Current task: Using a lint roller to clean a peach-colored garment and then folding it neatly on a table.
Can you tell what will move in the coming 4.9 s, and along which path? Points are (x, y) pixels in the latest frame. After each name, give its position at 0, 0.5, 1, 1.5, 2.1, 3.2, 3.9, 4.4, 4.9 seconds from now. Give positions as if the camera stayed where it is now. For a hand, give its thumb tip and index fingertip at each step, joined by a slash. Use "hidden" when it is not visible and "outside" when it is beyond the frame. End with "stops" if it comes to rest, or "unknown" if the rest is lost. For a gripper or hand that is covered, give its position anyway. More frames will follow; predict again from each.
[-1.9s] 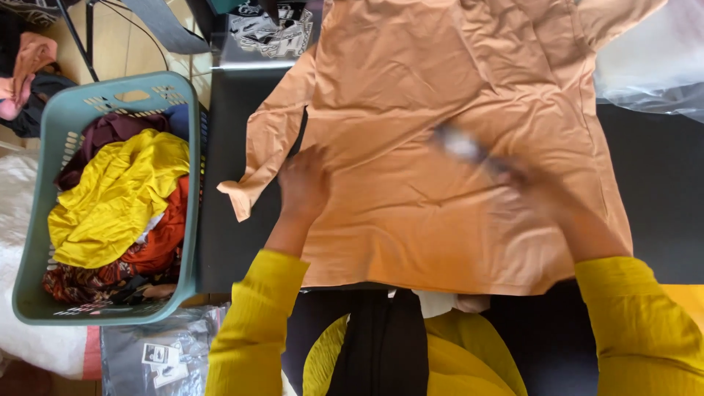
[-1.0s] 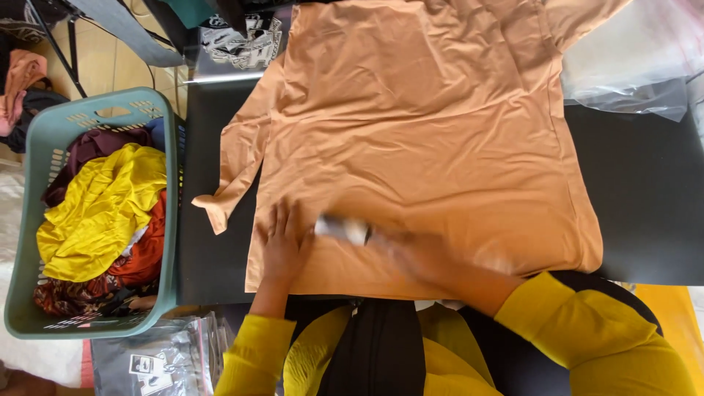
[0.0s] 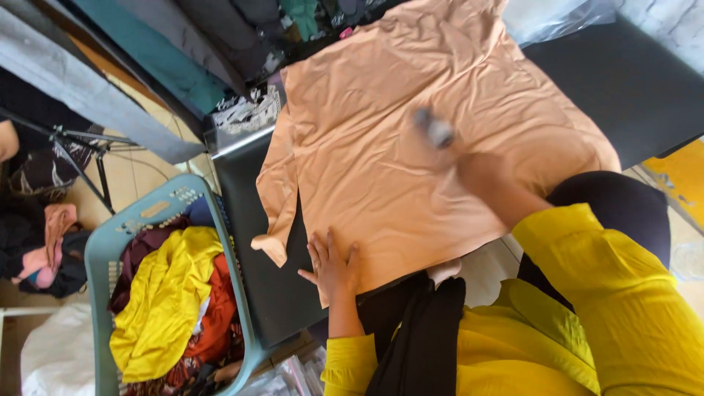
lint roller: (438, 133) (384, 200) (521, 71) (409, 157) (517, 116) (498, 121) (510, 89) (436, 155) (407, 188)
left hand: (355, 243)/(329, 230) (350, 242)/(325, 228) (351, 244)/(325, 231) (351, 245)/(325, 230) (349, 247)/(326, 233) (348, 251)/(329, 236) (364, 238)/(340, 221) stops
right hand: (471, 170)/(467, 166) (419, 220)/(428, 227) (516, 102)/(522, 98) (436, 193)/(445, 199) (522, 156)/(526, 143) (518, 164)/(515, 136) (508, 124)/(523, 134) (480, 180)/(485, 179) (458, 185)/(452, 177)

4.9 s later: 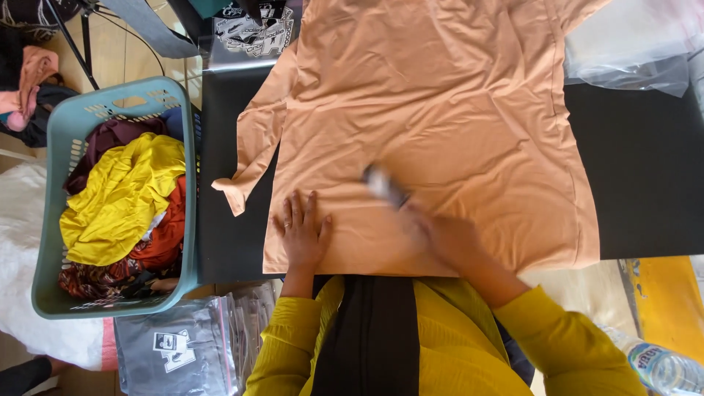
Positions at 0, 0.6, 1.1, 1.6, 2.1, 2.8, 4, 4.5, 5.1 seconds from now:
lint roller: (389, 189) (417, 184) (445, 163) (492, 156) (584, 201) (529, 211) (543, 175) (521, 187) (584, 196)
left hand: (329, 219)/(313, 193) (378, 174)/(373, 144) (315, 183)/(300, 160) (310, 215)/(290, 193) (343, 221)/(328, 191) (331, 218)/(316, 194) (338, 172)/(323, 149) (366, 277)/(423, 220) (394, 264)/(407, 217)
right hand: (438, 208)/(438, 196) (463, 220)/(464, 213) (467, 215)/(474, 224) (493, 207)/(499, 217) (555, 249)/(566, 241) (554, 255)/(551, 236) (537, 225)/(547, 212) (523, 233)/(531, 226) (568, 242)/(579, 233)

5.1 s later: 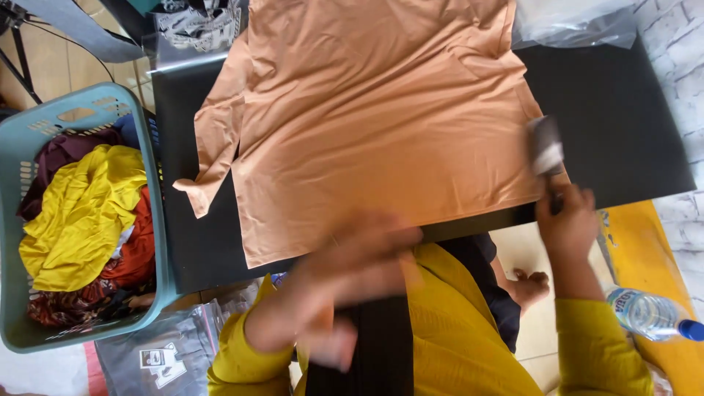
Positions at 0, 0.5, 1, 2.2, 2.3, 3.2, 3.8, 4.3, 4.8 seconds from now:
lint roller: (547, 155) (524, 169) (459, 193) (474, 165) (539, 133) (349, 204) (309, 183) (330, 127) (335, 97)
left hand: (359, 242)/(368, 193) (308, 224)/(288, 194) (296, 223)/(274, 196) (290, 220)/(268, 197) (291, 221)/(269, 197) (279, 220)/(264, 199) (251, 231)/(231, 209) (211, 241)/(211, 218) (207, 242)/(210, 220)
right hand: (537, 202)/(546, 192) (523, 212)/(530, 209) (475, 232)/(481, 229) (489, 204)/(492, 198) (530, 176)/(536, 166) (381, 214)/(380, 202) (340, 199)/(340, 193) (348, 158)/(346, 152) (345, 129)/(347, 122)

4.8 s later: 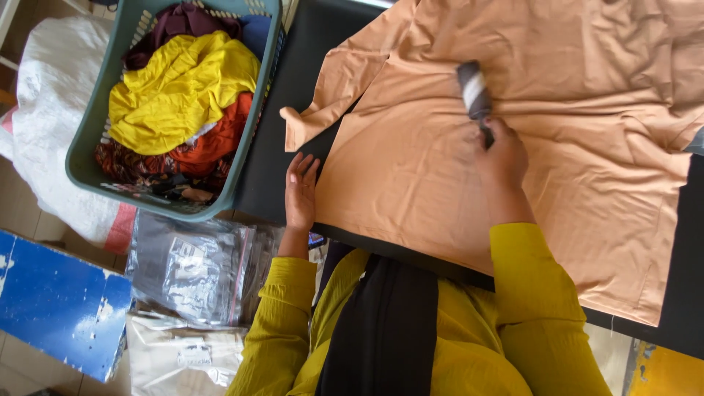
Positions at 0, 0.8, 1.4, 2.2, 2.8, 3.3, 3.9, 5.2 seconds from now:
lint roller: (475, 99) (635, 114) (670, 77) outside outside outside outside (377, 16)
peach long-sleeved garment: (517, 110) (517, 110) (517, 110) (583, 141) (573, 166) (474, 138) (505, 146) (501, 142)
left hand: (291, 177)/(299, 155) (343, 186)/(341, 169) (346, 184)/(340, 166) (498, 257)/(508, 249) (464, 128)/(465, 88) (470, 259)/(482, 242) (400, 162)/(386, 135) (405, 158)/(384, 128)
right hand: (471, 137)/(476, 130) (608, 142)/(619, 147) (672, 107)/(677, 101) (516, 222)/(540, 199) (576, 239)/(643, 210) (483, 145)/(496, 103) outside (420, 38)/(408, 25)

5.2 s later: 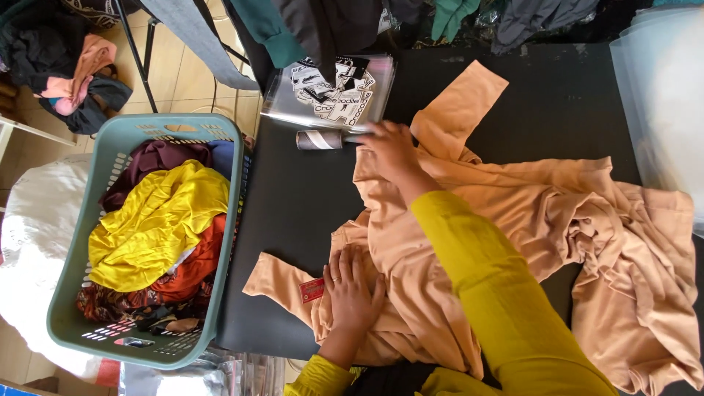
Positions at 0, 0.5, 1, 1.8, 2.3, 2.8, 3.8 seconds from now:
peach long-sleeved garment: (473, 247) (473, 257) (444, 246) (508, 251) (512, 243) (511, 243) (526, 268)
left hand: (383, 275)/(357, 247) (355, 264)/(369, 252) (207, 267)/(200, 255) (288, 201)/(275, 202) (386, 265)/(366, 216) (356, 316)/(365, 316) (307, 335)/(313, 342)
right hand: (376, 152)/(362, 142) (518, 209)/(520, 200) (645, 201)/(666, 180) outside (664, 300)/(701, 292) outside outside

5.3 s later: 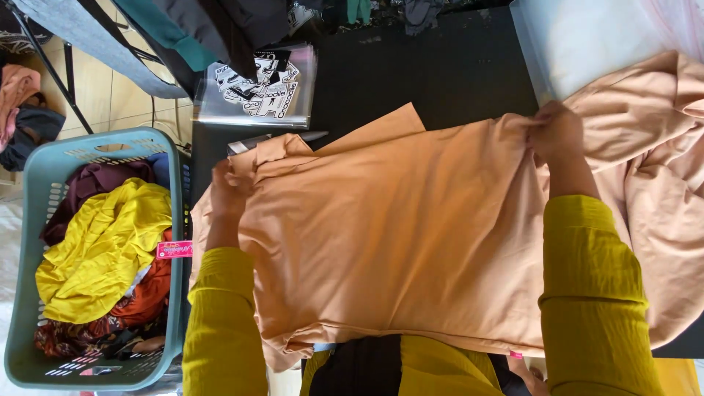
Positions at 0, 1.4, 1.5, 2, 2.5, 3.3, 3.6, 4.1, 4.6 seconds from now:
peach long-sleeved garment: (451, 225) (438, 246) (438, 246) (444, 246) (428, 250) (418, 228) (423, 200) (416, 203) (412, 202)
left hand: (252, 177)/(228, 165) outside outside (265, 363)/(254, 356) outside (127, 295)/(140, 286) (201, 246)/(184, 230) (206, 271)/(207, 270) (188, 276)/(182, 271)
right hand: (550, 129)/(541, 122) (466, 259)/(469, 222) (467, 265)/(470, 233) (610, 301)/(657, 297) (642, 301)/(652, 293) unknown

